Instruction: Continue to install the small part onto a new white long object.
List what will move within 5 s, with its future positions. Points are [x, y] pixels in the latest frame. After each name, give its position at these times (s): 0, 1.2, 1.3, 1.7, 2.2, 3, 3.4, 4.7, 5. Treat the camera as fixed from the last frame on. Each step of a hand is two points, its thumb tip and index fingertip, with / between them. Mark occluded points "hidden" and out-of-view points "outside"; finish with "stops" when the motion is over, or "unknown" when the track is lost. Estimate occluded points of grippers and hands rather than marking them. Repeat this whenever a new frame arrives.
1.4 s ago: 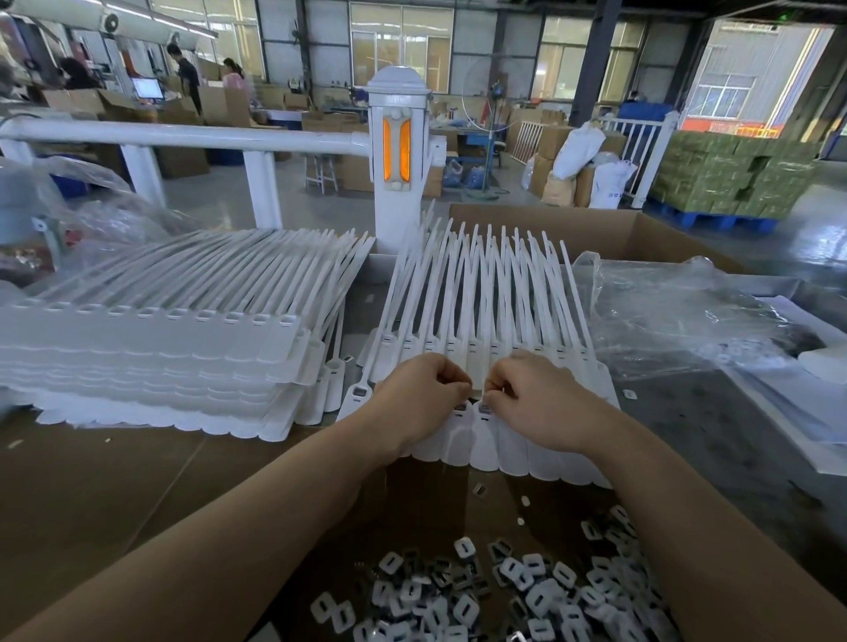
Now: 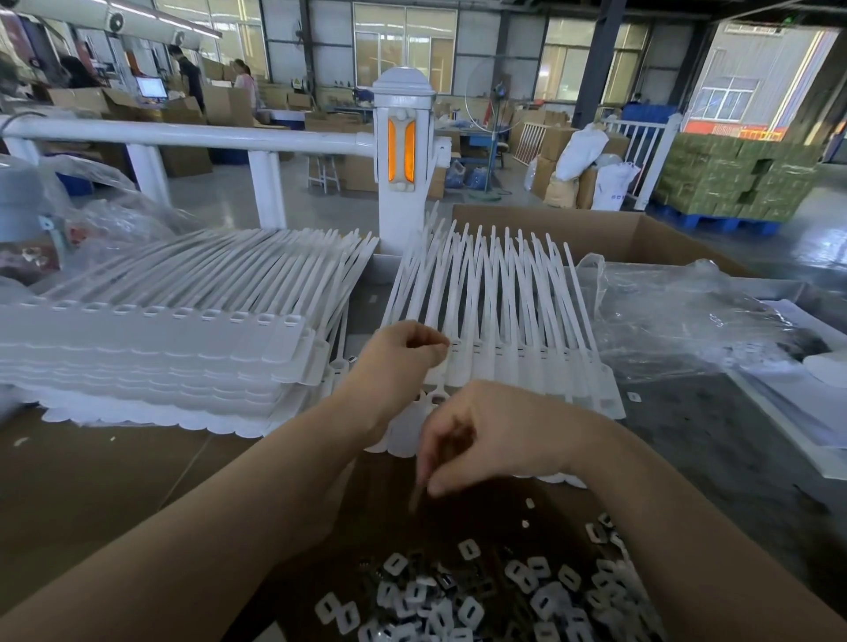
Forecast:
strip of white plastic seal ties: [457, 373] [474, 383] [474, 383] [474, 385] [480, 386] [490, 392] stops
left hand: [441, 344]/[451, 342] [442, 371]/[440, 382] [447, 376]/[441, 386] [412, 375]/[408, 374] [385, 376]/[387, 379] [373, 397]/[374, 408] [380, 404]/[375, 415] [388, 397]/[380, 404] [396, 366]/[387, 359]
right hand: [425, 485]/[415, 481] [447, 379]/[447, 367] [445, 378]/[449, 365] [438, 435]/[422, 418] [431, 417]/[417, 390] [443, 424]/[441, 401] [441, 428]/[439, 405] [442, 519]/[441, 505] [432, 405]/[438, 394]

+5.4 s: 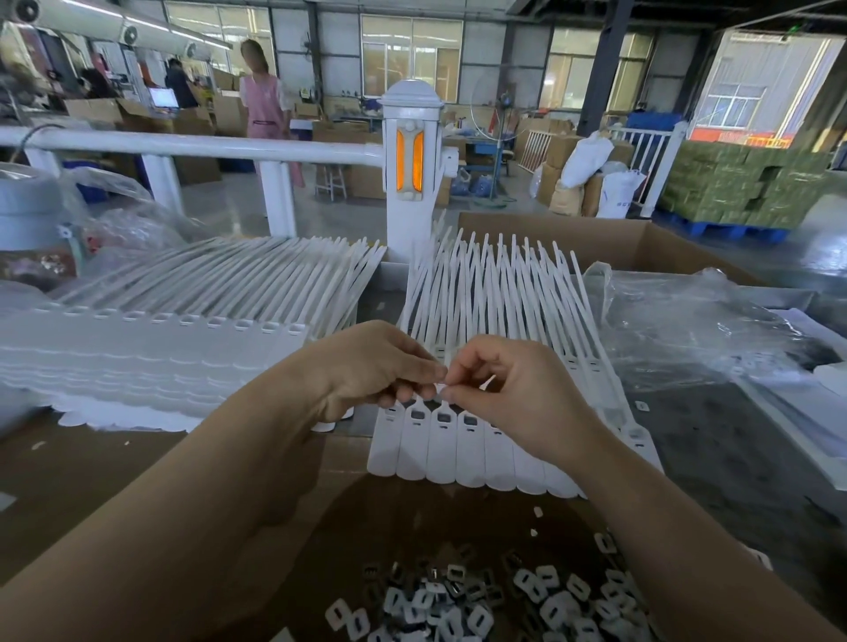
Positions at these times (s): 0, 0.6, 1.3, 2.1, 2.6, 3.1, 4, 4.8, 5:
left hand: [441, 374]/[441, 383] [423, 401]/[418, 408] [424, 408]/[416, 418] [429, 419]/[413, 420] [422, 422]/[415, 411] [429, 420]/[414, 411] [427, 414]/[419, 412] [457, 397]/[449, 408] [455, 412]/[446, 416]
right hand: [441, 391]/[445, 386] [447, 410]/[454, 408] [449, 412]/[455, 412] [446, 415]/[455, 414] [412, 529]/[399, 523] [392, 571]/[380, 561] [427, 449]/[422, 441] [460, 394]/[455, 385] [471, 387]/[461, 383]

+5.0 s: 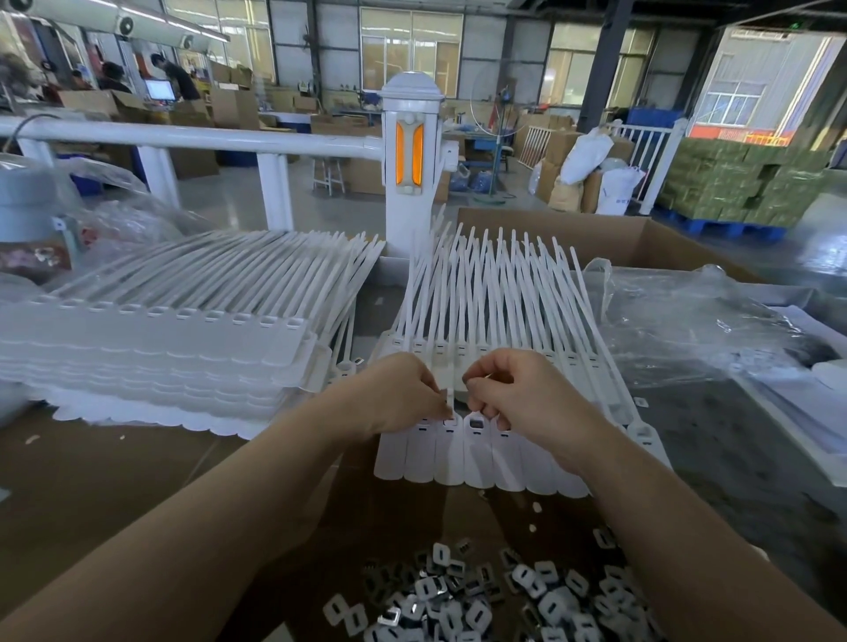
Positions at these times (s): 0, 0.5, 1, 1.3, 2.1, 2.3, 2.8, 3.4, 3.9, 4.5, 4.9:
strip of white plastic seal ties: [503, 398] [503, 400] [503, 399] [503, 401] [503, 399] [503, 398] [503, 399] [502, 401] [501, 402] [487, 396] [469, 392]
small white slotted cap: [389, 616] [389, 616] [389, 616] [389, 616] [386, 489] [447, 402] [474, 391] [476, 421] hidden hidden hidden
left hand: [454, 407]/[445, 412] [454, 415]/[439, 409] [441, 410]/[441, 411] [455, 419]/[442, 413] [427, 411]/[435, 411] [451, 414]/[445, 411] [464, 389]/[459, 397] [478, 409]/[474, 413] [480, 418]/[464, 414] [456, 405]/[452, 406] [438, 411]/[429, 403]
right hand: [470, 383]/[460, 379] [466, 384]/[460, 380] [435, 462]/[431, 454] [378, 572]/[348, 558] [382, 482]/[378, 483] [447, 399]/[441, 400] [478, 400]/[477, 384] [501, 381]/[489, 367] [495, 376]/[485, 364] [451, 471]/[443, 467] [434, 557]/[416, 541]

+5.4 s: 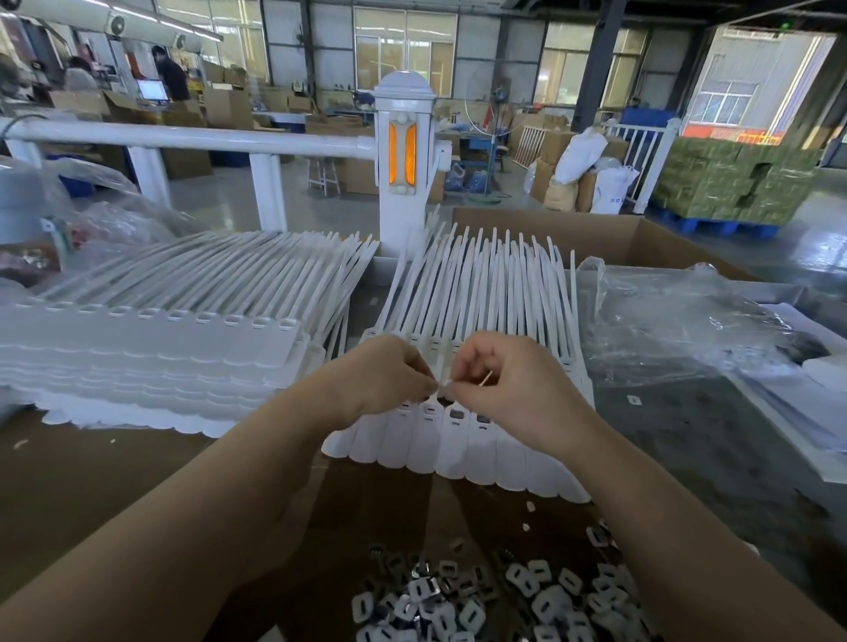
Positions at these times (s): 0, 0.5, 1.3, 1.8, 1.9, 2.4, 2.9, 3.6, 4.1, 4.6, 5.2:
strip of white plastic seal ties: [461, 392] [460, 394] [463, 396] [463, 396] [463, 396] [446, 391] [442, 391] stops
small white slotted cap: [446, 392] [451, 387] [463, 416] hidden hidden hidden hidden hidden hidden hidden hidden
small white slotted cap: [363, 608] [363, 608] [363, 608] [363, 608] [363, 608] [363, 608] [361, 611] [442, 384] [458, 377] [459, 387] [454, 419]
left hand: [437, 385]/[435, 392] [452, 381]/[450, 392] [465, 406]/[458, 409] [467, 410]/[446, 401] [461, 410]/[445, 397] [445, 408]/[432, 396] [439, 409]/[423, 399] [443, 369]/[438, 382] [455, 378]/[451, 390] [456, 383]/[454, 392] [446, 410]/[447, 406]
right hand: [444, 389]/[451, 384] [453, 389]/[456, 390] [485, 375]/[480, 371] [467, 387]/[461, 384] [457, 410]/[451, 404] [391, 555]/[360, 543] [355, 595]/[340, 587] [441, 397]/[447, 386] [449, 391]/[460, 374] [456, 371]/[457, 379] [461, 409]/[471, 426]

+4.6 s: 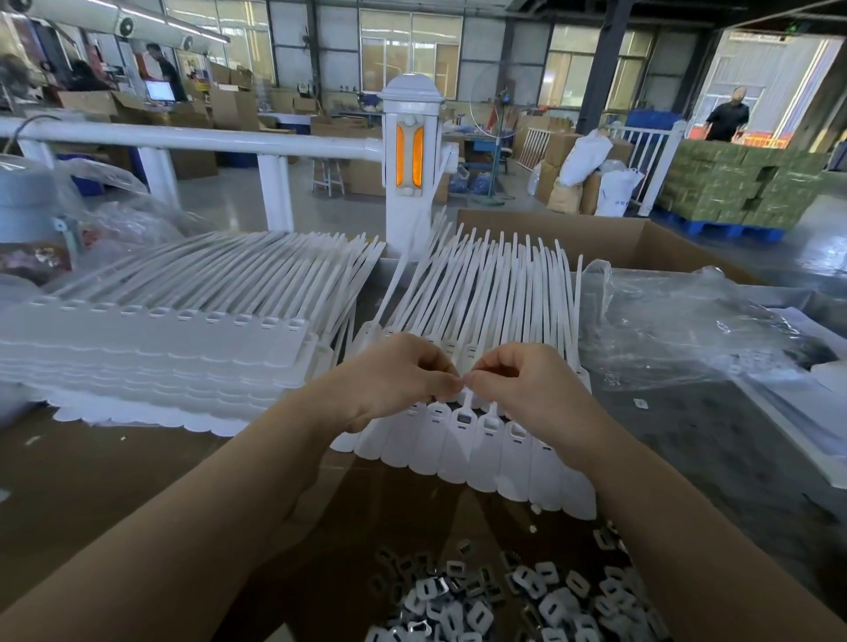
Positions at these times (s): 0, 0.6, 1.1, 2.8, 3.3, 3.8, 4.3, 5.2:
small white slotted cap: [464, 388] [459, 420] [455, 422] hidden hidden hidden hidden hidden
left hand: [461, 384]/[460, 393] [452, 411]/[452, 407] [447, 419]/[452, 411] unknown
right hand: [462, 373]/[463, 380] [466, 410]/[476, 427] [458, 415]/[476, 425] [484, 385]/[488, 397] unknown

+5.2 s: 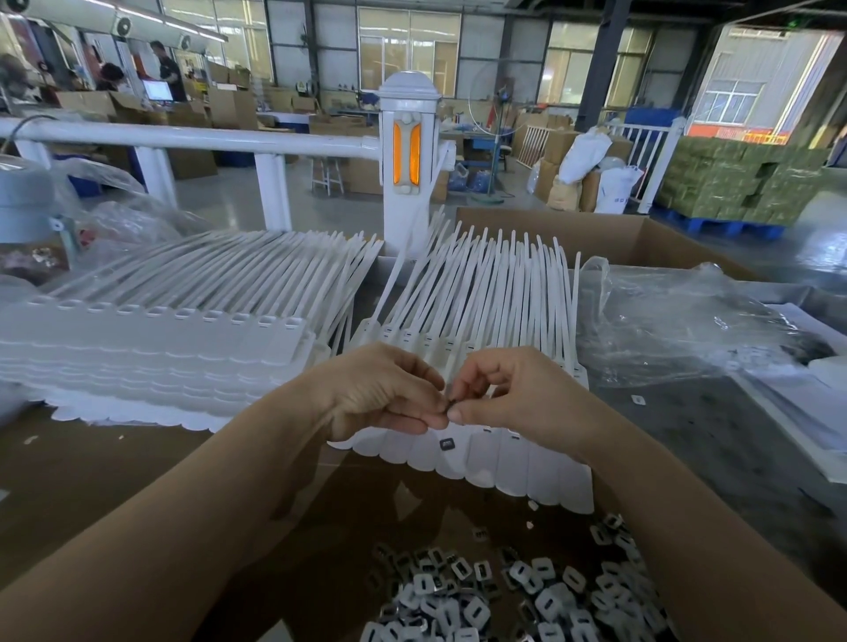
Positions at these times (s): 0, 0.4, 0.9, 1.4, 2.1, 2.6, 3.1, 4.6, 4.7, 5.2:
small metal insert: [447, 408] [452, 395] [462, 394] [488, 419] hidden hidden hidden hidden hidden hidden
small metal insert: hidden hidden hidden hidden hidden hidden hidden [472, 387] [479, 399] [464, 420]
left hand: [444, 412]/[444, 391] [452, 402]/[447, 379] [452, 402]/[451, 372] [438, 437]/[442, 415] [445, 454]/[445, 453] unknown
right hand: [445, 414]/[449, 401] [447, 404]/[456, 403] [460, 386]/[461, 394] [491, 414]/[492, 421] [488, 403]/[495, 411] [487, 398]/[493, 409] [487, 396]/[494, 406] [475, 384]/[473, 395] [482, 386]/[480, 397] [501, 400]/[498, 407]

